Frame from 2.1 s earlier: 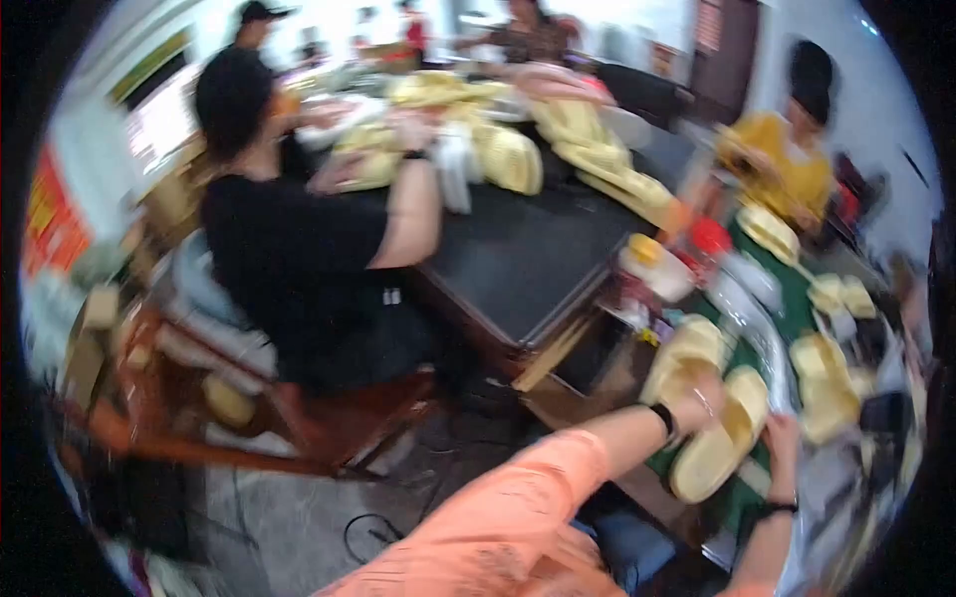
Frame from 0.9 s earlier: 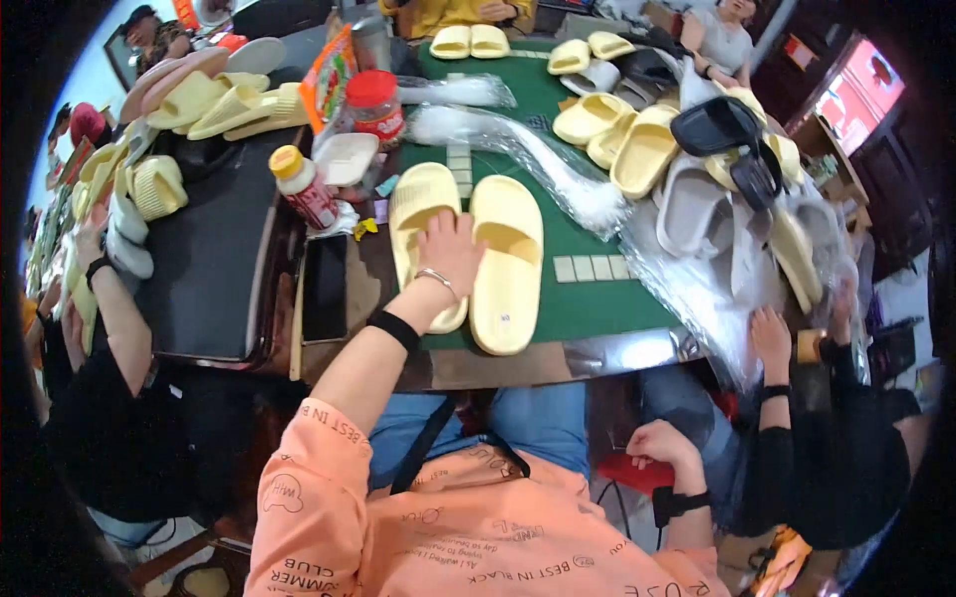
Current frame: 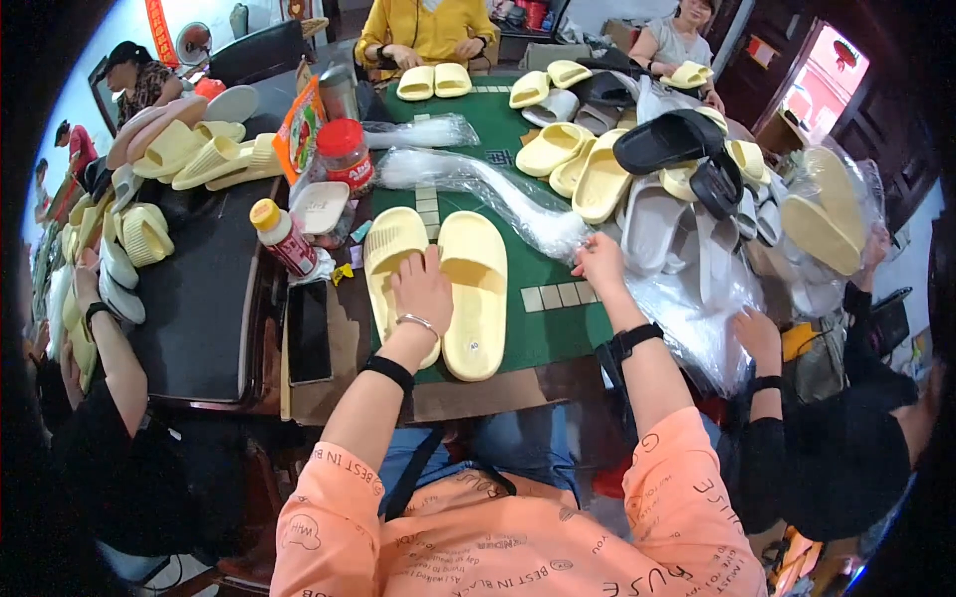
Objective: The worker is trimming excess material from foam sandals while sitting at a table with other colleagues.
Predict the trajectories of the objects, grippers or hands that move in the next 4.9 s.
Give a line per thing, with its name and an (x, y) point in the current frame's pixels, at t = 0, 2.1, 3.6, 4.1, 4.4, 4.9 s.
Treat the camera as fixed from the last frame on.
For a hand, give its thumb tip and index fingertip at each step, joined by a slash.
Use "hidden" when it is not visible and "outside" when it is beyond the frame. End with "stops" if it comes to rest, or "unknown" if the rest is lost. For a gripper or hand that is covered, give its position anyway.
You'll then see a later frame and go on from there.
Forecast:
pale yellow foam sandal: (400, 284) (405, 287) (415, 315) stops
thin clear plastic tie: (578, 254) (423, 306) (449, 267) (460, 252) (451, 216) (445, 211)
left hand: (441, 278)/(434, 253) (403, 229)/(401, 223) (451, 220)/(457, 226) (457, 217)/(463, 228) (444, 208)/(454, 213) (437, 213)/(445, 209)
right hand: (577, 248)/(581, 245) (440, 326)/(425, 320) (474, 307)/(469, 302) (456, 281)/(461, 284) (462, 242)/(464, 233) (450, 218)/(449, 216)

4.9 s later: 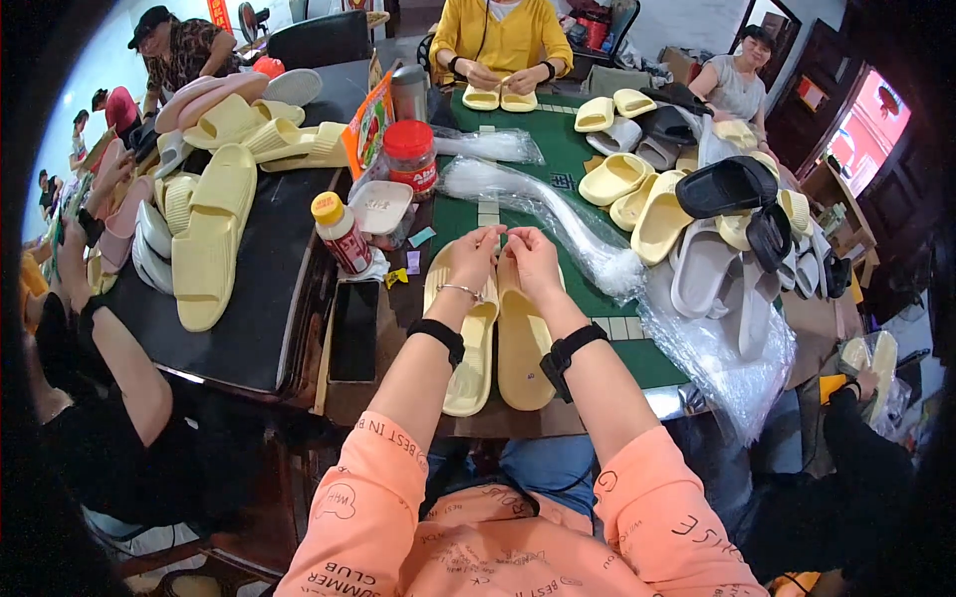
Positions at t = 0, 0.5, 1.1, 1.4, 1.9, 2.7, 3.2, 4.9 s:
pale yellow foam sandal: (465, 331) (465, 331) (465, 331) (465, 331) (465, 331) (465, 331) (465, 331) (779, 194)
pale yellow foam sandal: (527, 328) (527, 328) (527, 328) (527, 328) (527, 328) (527, 328) (527, 328) (826, 216)
thin clear plastic tie: (503, 231) (499, 242) (499, 247) (509, 247) (515, 247) (511, 251) (504, 247) hidden
left hand: (495, 232)/(503, 229) (491, 238)/(495, 236) (501, 245)/(505, 244) (505, 240)/(505, 243) (508, 240)/(509, 248) (506, 247)/(506, 251) (504, 247)/(505, 252) (487, 361)/(497, 362)
right hand: (507, 238)/(506, 236) (508, 241)/(504, 244) (511, 246)/(509, 250) (515, 243)/(513, 251) (520, 243)/(518, 250) (514, 247)/(514, 253) (510, 245)/(514, 243) (802, 221)/(815, 209)

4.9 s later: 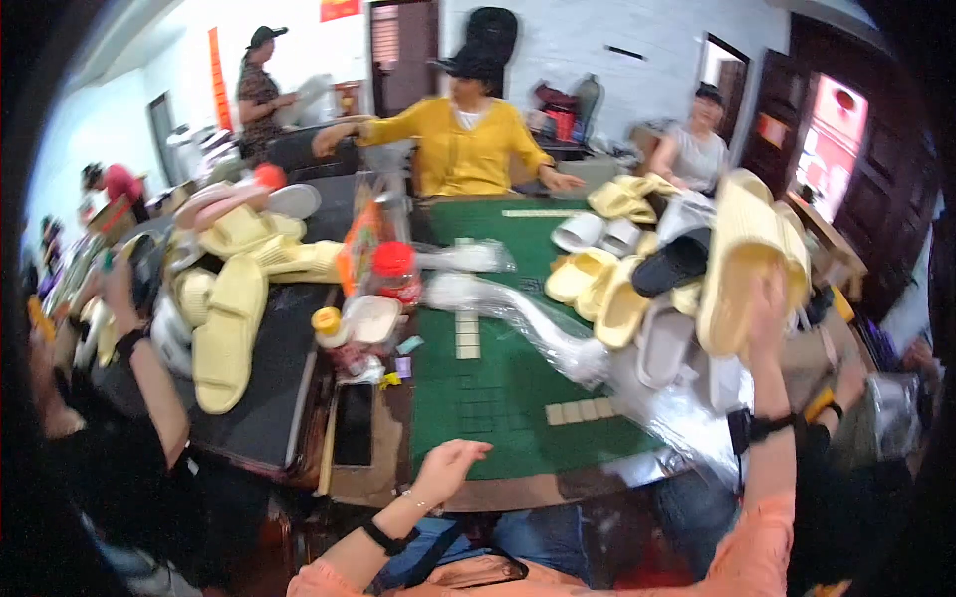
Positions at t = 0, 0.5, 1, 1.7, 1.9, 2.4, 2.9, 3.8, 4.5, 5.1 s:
pale yellow foam sandal: (735, 261) (696, 209) (714, 245) (701, 230) stops
pale yellow foam sandal: (786, 266) (748, 214) (761, 258) (754, 267) stops
pale yellow foam sandal: (227, 355) (227, 355) (227, 355) (239, 343) (232, 352) (232, 349) (515, 401) (459, 425) (469, 427) (469, 426)
pale yellow foam sandal: (239, 294) (239, 294) (239, 294) (249, 282) (249, 293) (233, 258) (607, 345) (534, 422) (525, 418) (525, 418)
left hand: (476, 447)/(487, 448) (434, 444)/(445, 445) (349, 402)/(355, 395) (224, 352)/(202, 344) (232, 367)/(221, 353) (217, 384)/(230, 372) (443, 447)/(467, 442) (435, 352)/(436, 353) (500, 439)/(482, 427) (503, 422)/(482, 404)
right hand: (760, 279)/(774, 263) (709, 213)/(725, 196) (721, 250)/(729, 240) (680, 233)/(681, 218) (556, 301)/(550, 282) (440, 411)/(438, 343) (532, 434)/(537, 389) (554, 424)/(554, 414) (628, 384)/(634, 378) (628, 375)/(623, 377)

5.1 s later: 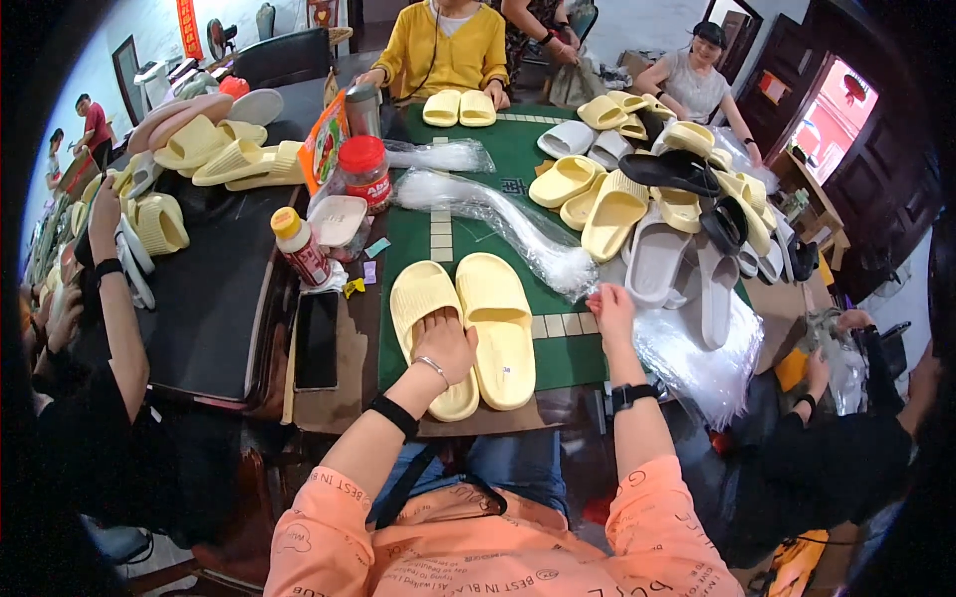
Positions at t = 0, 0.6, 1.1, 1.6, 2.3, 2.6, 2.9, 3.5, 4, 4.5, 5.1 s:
thin clear plastic tie: (589, 294) (724, 383) (505, 368) (472, 366) (456, 351) (441, 320) (441, 273) (477, 312) (481, 301) (481, 288) (460, 246)
left hand: (471, 332)/(447, 312) (468, 333)/(446, 318) (498, 385)/(506, 393) (460, 323)/(476, 335) (433, 265)/(427, 273) (436, 268)/(437, 274) (421, 245)/(432, 246) (473, 266)/(465, 273) (476, 266)/(467, 273) (481, 269)/(458, 267) (460, 241)/(462, 243)
right hand: (604, 286)/(598, 288) (753, 406)/(740, 403) (533, 367)/(523, 362) (488, 402)/(480, 419) (464, 358)/(458, 372) (446, 332)/(441, 345) (536, 392)/(538, 391) (491, 359)/(487, 353) (491, 332)/(493, 324) (483, 334)/(484, 320) (456, 254)/(453, 245)

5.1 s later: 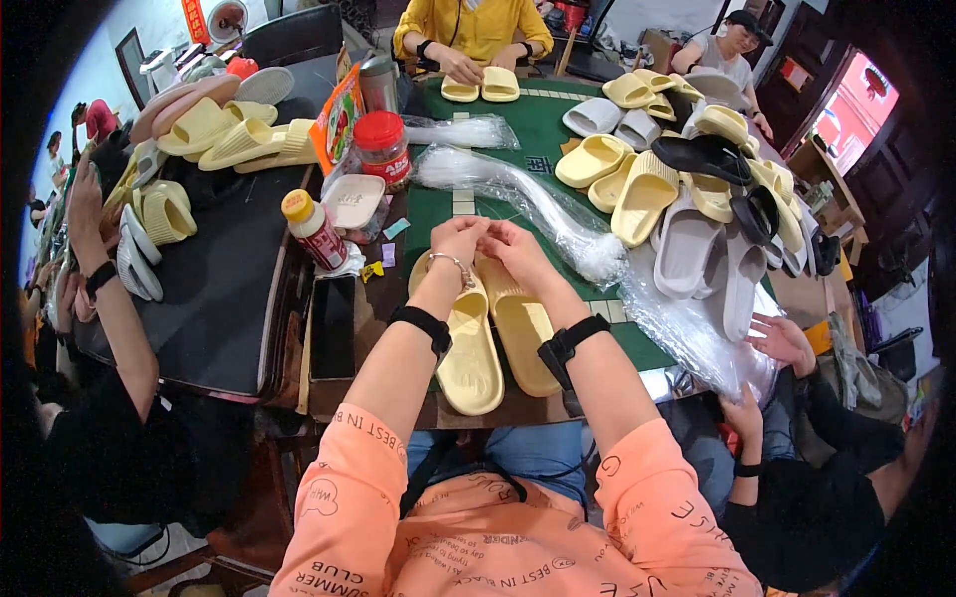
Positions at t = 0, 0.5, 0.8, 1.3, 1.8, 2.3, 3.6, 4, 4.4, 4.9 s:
pale yellow foam sandal: (523, 321) (523, 321) (523, 321) (523, 321) (523, 321) (523, 321) (523, 321) (523, 321) (523, 321) (538, 310)
left hand: (485, 221)/(487, 224) (451, 196)/(467, 204) (466, 199)/(474, 204) (496, 229)/(497, 230) (479, 220)/(486, 219) (477, 219)/(484, 218) (487, 224)/(487, 226) (489, 226)/(488, 229) (489, 228)/(487, 233) (472, 215)/(474, 220)
right hand: (482, 236)/(478, 226) (485, 241)/(481, 235) (479, 245)/(477, 243) (507, 224)/(504, 223) (498, 229)/(491, 229) (496, 231)/(489, 233) (495, 230)/(492, 233) (494, 232)/(493, 236) (495, 229)/(492, 236) (489, 316)/(492, 307)

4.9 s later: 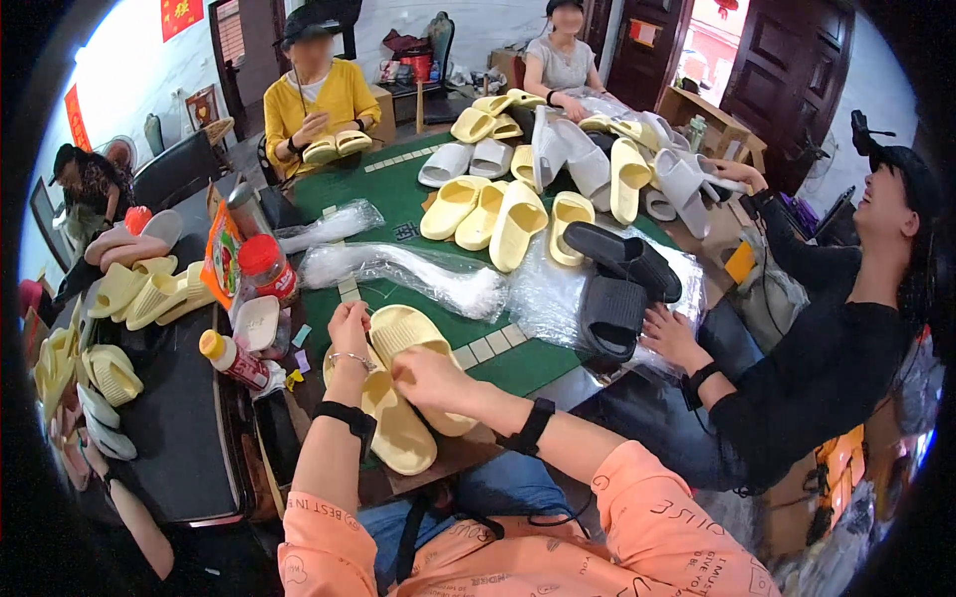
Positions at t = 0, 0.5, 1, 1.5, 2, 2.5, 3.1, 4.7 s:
pale yellow foam sandal: (391, 406) (383, 407) (398, 356) (605, 178) (580, 228) (541, 231) stops
pale yellow foam sandal: (424, 366) (413, 359) (441, 306) (654, 167) (625, 217) (588, 217) stops
pale yellow foam sandal: (154, 300) (154, 300) (154, 300) (154, 300) (154, 300) (156, 307) (118, 298) (426, 413)
pale yellow foam sandal: (188, 290) (188, 290) (188, 290) (188, 290) (188, 290) (196, 291) (143, 249) (441, 376)
left hand: (356, 302)/(360, 306) (365, 323)/(367, 320) (327, 370)/(322, 352) (168, 398)/(167, 385) (153, 325)/(153, 326) (151, 294)/(167, 305) (105, 338)/(121, 316) (416, 415)/(409, 393)
right hand: (397, 385)/(398, 376) (383, 409)/(373, 375) (425, 369)/(420, 345) (614, 182)/(615, 173) (604, 217)/(604, 209) (593, 274)/(581, 256) (433, 348)/(418, 319) (458, 388)/(436, 402)

